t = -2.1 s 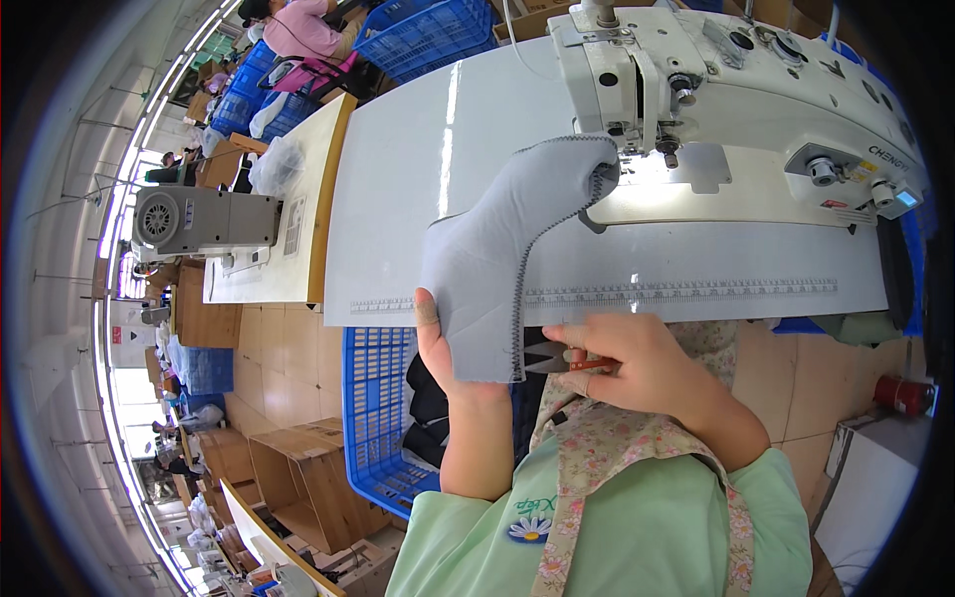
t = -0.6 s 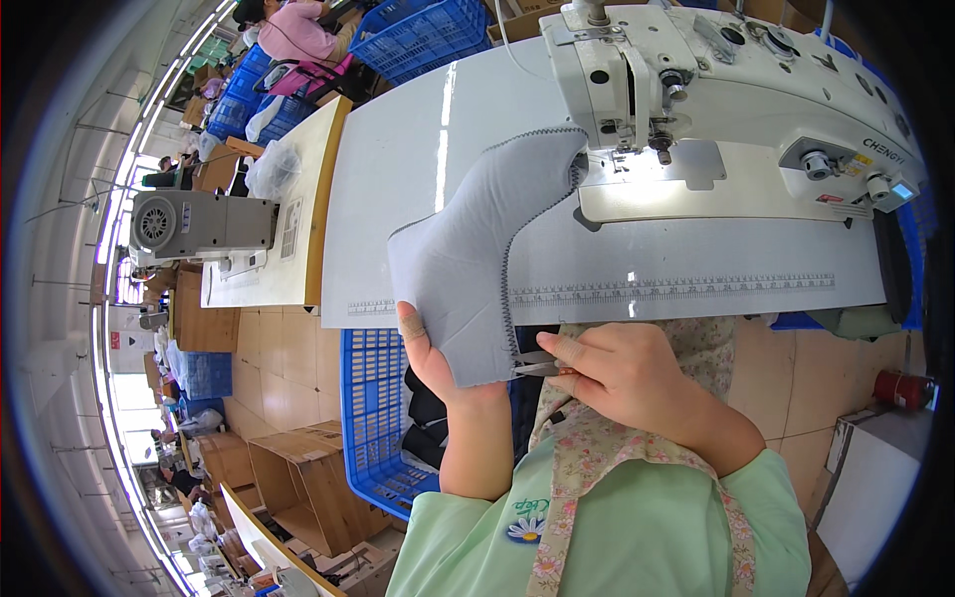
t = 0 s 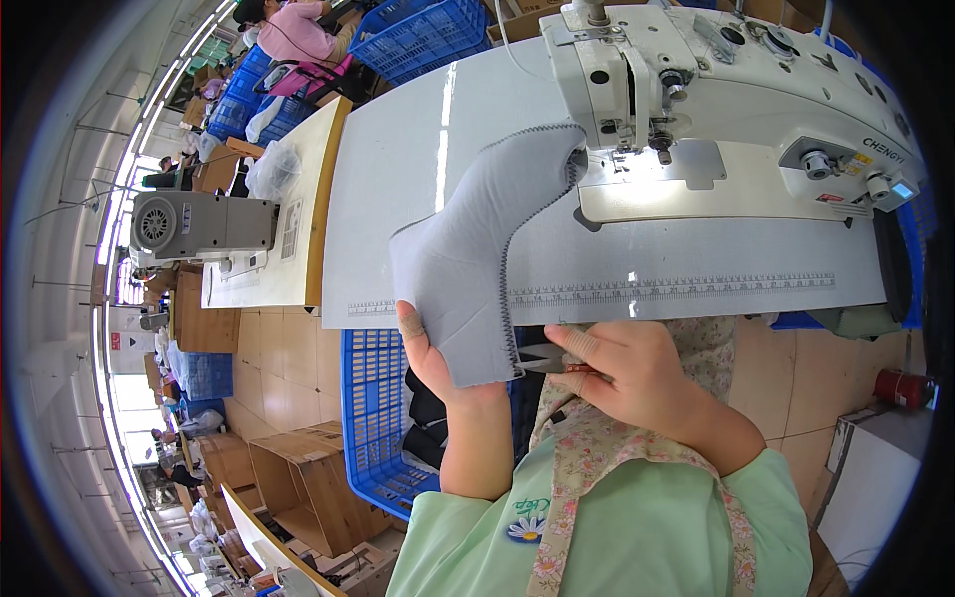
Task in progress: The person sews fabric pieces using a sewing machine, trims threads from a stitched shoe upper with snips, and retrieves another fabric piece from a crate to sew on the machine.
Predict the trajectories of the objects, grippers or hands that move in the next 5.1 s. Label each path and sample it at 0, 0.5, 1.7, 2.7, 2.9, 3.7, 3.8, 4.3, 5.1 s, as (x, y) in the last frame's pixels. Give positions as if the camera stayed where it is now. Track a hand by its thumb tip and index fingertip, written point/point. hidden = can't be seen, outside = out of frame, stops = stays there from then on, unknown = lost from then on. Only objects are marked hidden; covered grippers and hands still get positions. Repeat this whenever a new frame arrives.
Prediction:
gray stitched shoe upper: (469, 243) (484, 239) (487, 241) (476, 243) (475, 241) (462, 287) (460, 293) (482, 301) (514, 301)
orange-handled thread snips: (564, 361) (546, 375) (551, 385) (571, 370) (540, 380) (630, 287) (628, 284) (626, 293) (614, 312)
left hand: (398, 308)/(432, 257) (415, 299)/(451, 260) (418, 296)/(453, 261) (407, 302)/(442, 262) (408, 303)/(444, 261) (466, 350)/(437, 306) (476, 345)/(447, 304) (506, 333)/(505, 301) (546, 381)/(535, 315)
right hand: (562, 381)/(553, 335) (562, 382)/(540, 351) (560, 390)/(539, 360) (558, 379)/(554, 340) (539, 380)/(538, 358) (628, 285)/(624, 260) (621, 285)/(618, 261) (608, 288)/(608, 266) (565, 327)/(568, 256)

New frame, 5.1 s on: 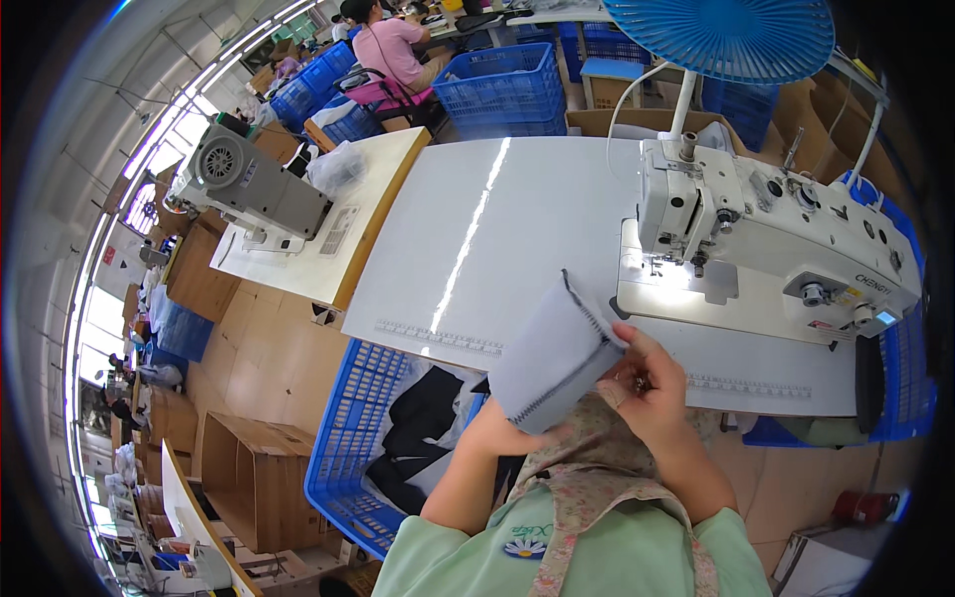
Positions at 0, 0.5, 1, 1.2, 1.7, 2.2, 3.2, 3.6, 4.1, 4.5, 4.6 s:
gray stitched shoe upper: (555, 355) (552, 355) (558, 358) (559, 359) (560, 356) (529, 341) hidden hidden hidden hidden hidden
orange-handled thread snips: (639, 379) (617, 380) (622, 386) (623, 386) (636, 383) (644, 364) (641, 348) (644, 347) (708, 343) (657, 369) (627, 372)
left hand: (564, 428)/(569, 371) (505, 405)/(518, 357) (515, 413)/(528, 368) (519, 415)/(531, 368) (518, 413)/(532, 363) (460, 371)/(486, 330) (501, 77)/(522, 65) (566, 134)/(580, 141) (386, 376)/(390, 382) (453, 452)/(448, 446) (456, 434)/(452, 425)
right hand: (595, 385)/(616, 327) (588, 404)/(604, 349) (612, 406)/(620, 364) (616, 405)/(625, 364) (618, 399)/(630, 355) (624, 378)/(634, 340) (629, 358)/(633, 332) (635, 359)/(640, 332) (709, 353)/(699, 329) (666, 377)/(652, 357) (641, 380)/(626, 360)

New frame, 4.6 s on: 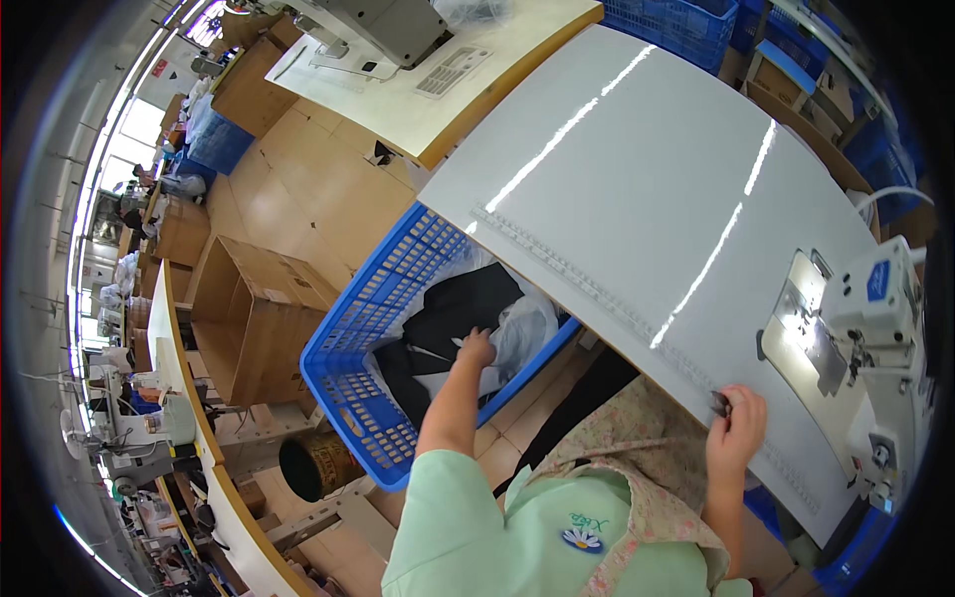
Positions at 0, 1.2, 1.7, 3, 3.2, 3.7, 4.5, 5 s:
orange-handled thread snips: (722, 404) (715, 405) (771, 462) (844, 469) stops
black shoe upper fabric piece: (455, 316) (328, 267) (647, 230) (675, 345) (678, 344) (676, 341) (682, 367) (682, 379)
black sole-shaped fabric piece: hidden hidden hidden (846, 540) (850, 525) (850, 521) hidden (809, 431)
left hand: (490, 347)/(488, 333) (300, 278)/(292, 246) (654, 153)/(631, 135) (706, 333)/(719, 306) (704, 334)/(717, 308) (699, 331)/(717, 307) (702, 356)/(734, 317) (719, 364)/(746, 323)
right hand: (731, 422)/(732, 397) (715, 413)/(720, 389) (754, 454)/(768, 437) (848, 517)/(855, 517) (847, 516)/(849, 520) (847, 512)/(845, 516) unknown

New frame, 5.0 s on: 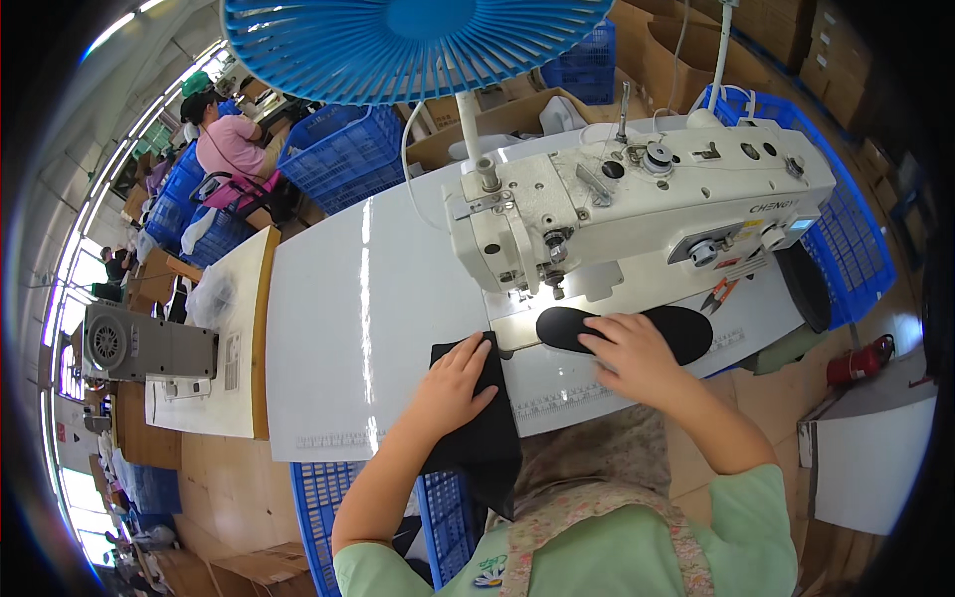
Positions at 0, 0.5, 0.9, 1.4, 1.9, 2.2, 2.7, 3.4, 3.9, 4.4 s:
black shoe upper fabric piece: (477, 425) (507, 406) (509, 404) (510, 402) (502, 398) stops
black sole-shaped fabric piece: (624, 333) (622, 312) (625, 311) (626, 307) (625, 304) stops
left hand: (495, 389)/(485, 346) (537, 368)/(528, 320) (542, 370)/(533, 318) (543, 367)/(533, 315) (541, 353)/(527, 308) stops
right hand: (606, 364)/(596, 338) (568, 329)/(558, 315) (566, 329)/(556, 315) (563, 324)/(550, 308) (565, 317)/(561, 306) (565, 317)/(561, 306) (610, 314)/(604, 302) (704, 307)/(717, 285) (724, 292)/(734, 266) (720, 298)/(730, 267)

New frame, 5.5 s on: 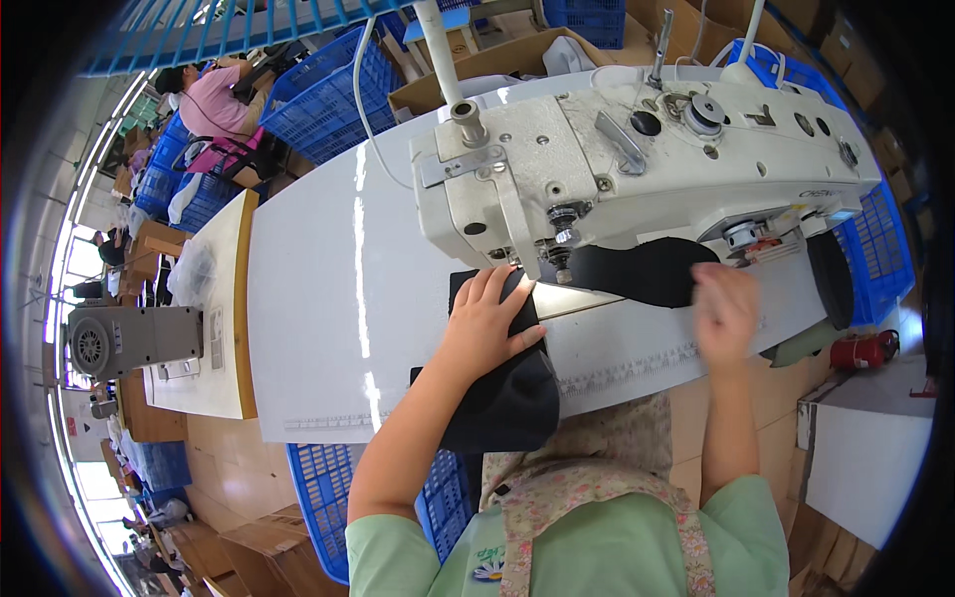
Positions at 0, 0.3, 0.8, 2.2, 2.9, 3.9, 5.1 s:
black shoe upper fabric piece: (495, 382) (497, 379) (482, 362) (451, 338) (441, 322) (425, 298) (422, 300)
black sole-shaped fabric piece: (642, 272) (646, 270) (639, 297) (587, 331) (576, 311) (563, 284) (563, 273)
left hand: (541, 330)/(530, 277) (542, 337)/(514, 282) (535, 357)/(529, 295) (520, 419)/(538, 376) (515, 386)/(531, 348) (501, 345)/(520, 308) (495, 345)/(511, 319)
right hand: (701, 286)/(701, 258) (583, 286)/(567, 273) (574, 292)/(565, 272) (609, 410)/(581, 366) (580, 379)/(565, 339) (566, 342)/(552, 299) (580, 337)/(572, 313)

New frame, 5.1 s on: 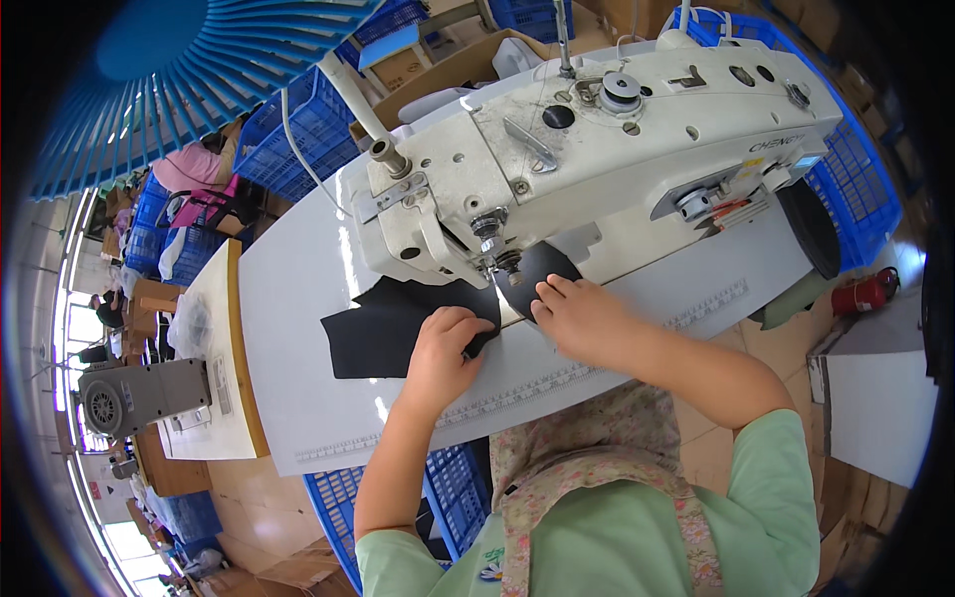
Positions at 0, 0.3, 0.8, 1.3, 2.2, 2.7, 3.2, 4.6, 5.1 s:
black shoe upper fabric piece: (400, 321) (400, 318) (399, 313) (395, 310) (387, 297) (385, 293) (380, 282) (366, 260) (358, 252)
black sole-shaped fabric piece: (534, 273) (535, 274) (533, 276) (533, 276) (524, 273) (520, 270) (520, 276) (433, 106) (431, 105)
left hand: (476, 353)/(487, 326) (479, 351)/(489, 331) (480, 350)/(493, 332) (482, 349)/(496, 329) (480, 329)/(493, 311) (481, 326)/(497, 310) (469, 335)/(484, 325) (485, 317)/(488, 310) (488, 310)/(488, 304)
right hand: (560, 332)/(548, 311) (568, 325)/(545, 299) (566, 319)/(544, 310) (562, 312)/(546, 308) (541, 288)/(533, 284) (535, 290)/(535, 283) (554, 289)/(545, 290) (536, 289)/(530, 281) (530, 290)/(527, 285)

